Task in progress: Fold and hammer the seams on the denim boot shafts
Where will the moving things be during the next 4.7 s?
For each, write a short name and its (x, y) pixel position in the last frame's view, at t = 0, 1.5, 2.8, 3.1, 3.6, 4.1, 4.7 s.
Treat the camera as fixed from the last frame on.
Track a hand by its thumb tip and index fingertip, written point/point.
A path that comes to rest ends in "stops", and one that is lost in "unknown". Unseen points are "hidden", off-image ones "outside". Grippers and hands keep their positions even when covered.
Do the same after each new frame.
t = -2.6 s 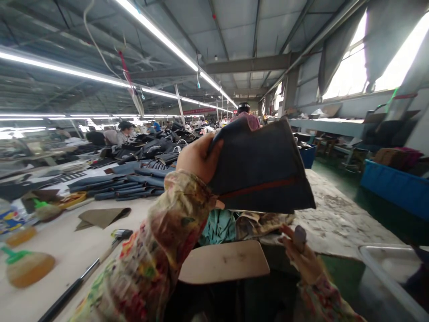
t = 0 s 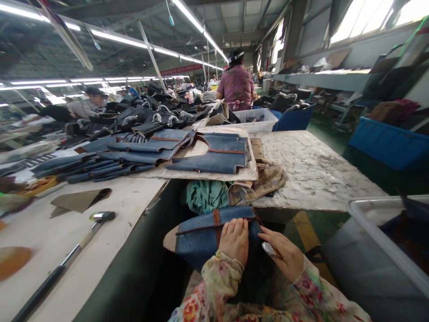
blue denim boot shaft with brown seams: (214, 236) (213, 236) (213, 242) (213, 241) (211, 234) (213, 242) (208, 244)
small gray seam pressing tool: (269, 249) (222, 224) (220, 230) (219, 227) (214, 228) (210, 224) (199, 231)
left hand: (245, 231)/(247, 220) (217, 236)/(220, 224) (212, 238)/(214, 230) (212, 241)/(216, 229) (212, 240)/(214, 232) (208, 244)/(210, 228) (195, 245)/(196, 231)
right hand: (270, 249)/(259, 236) (228, 231)/(222, 221) (225, 233)/(218, 229) (223, 230)/(217, 227) (218, 231)/(213, 225) (216, 227)/(210, 222) (203, 234)/(198, 230)

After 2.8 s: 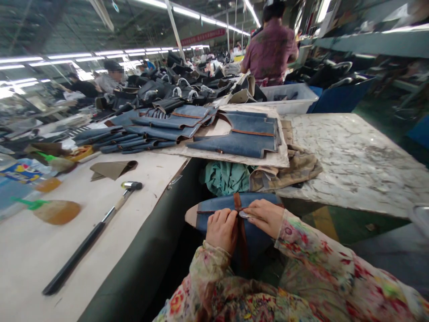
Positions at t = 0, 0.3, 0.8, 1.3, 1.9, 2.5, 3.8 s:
blue denim boot shaft with brown seams: (236, 225) (235, 224) (234, 217) (236, 225) (231, 227) (232, 221) (243, 218)
small gray seam pressing tool: (244, 215) (243, 212) (236, 212) (232, 207) (221, 212) hidden (267, 210)
left hand: (235, 221)/(237, 214) (235, 224)/(238, 213) (235, 223)/(237, 215) (230, 226)/(233, 211) (217, 225)/(219, 212) (199, 224)/(196, 212) (247, 221)/(250, 209)
right hand: (250, 219)/(241, 214) (247, 216)/(240, 212) (241, 216)/(235, 209) (239, 211)/(232, 205) (226, 216)/(220, 212) (203, 216)/(196, 212) (274, 215)/(263, 212)

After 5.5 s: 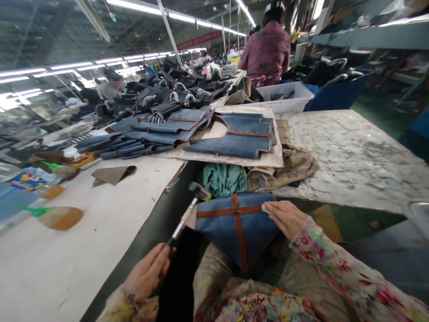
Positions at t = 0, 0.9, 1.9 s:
black-handled hammer: (176, 233) (209, 233) (199, 228)
left hand: (168, 246)/(170, 255) (196, 254)/(199, 246) (187, 244)/(190, 236)

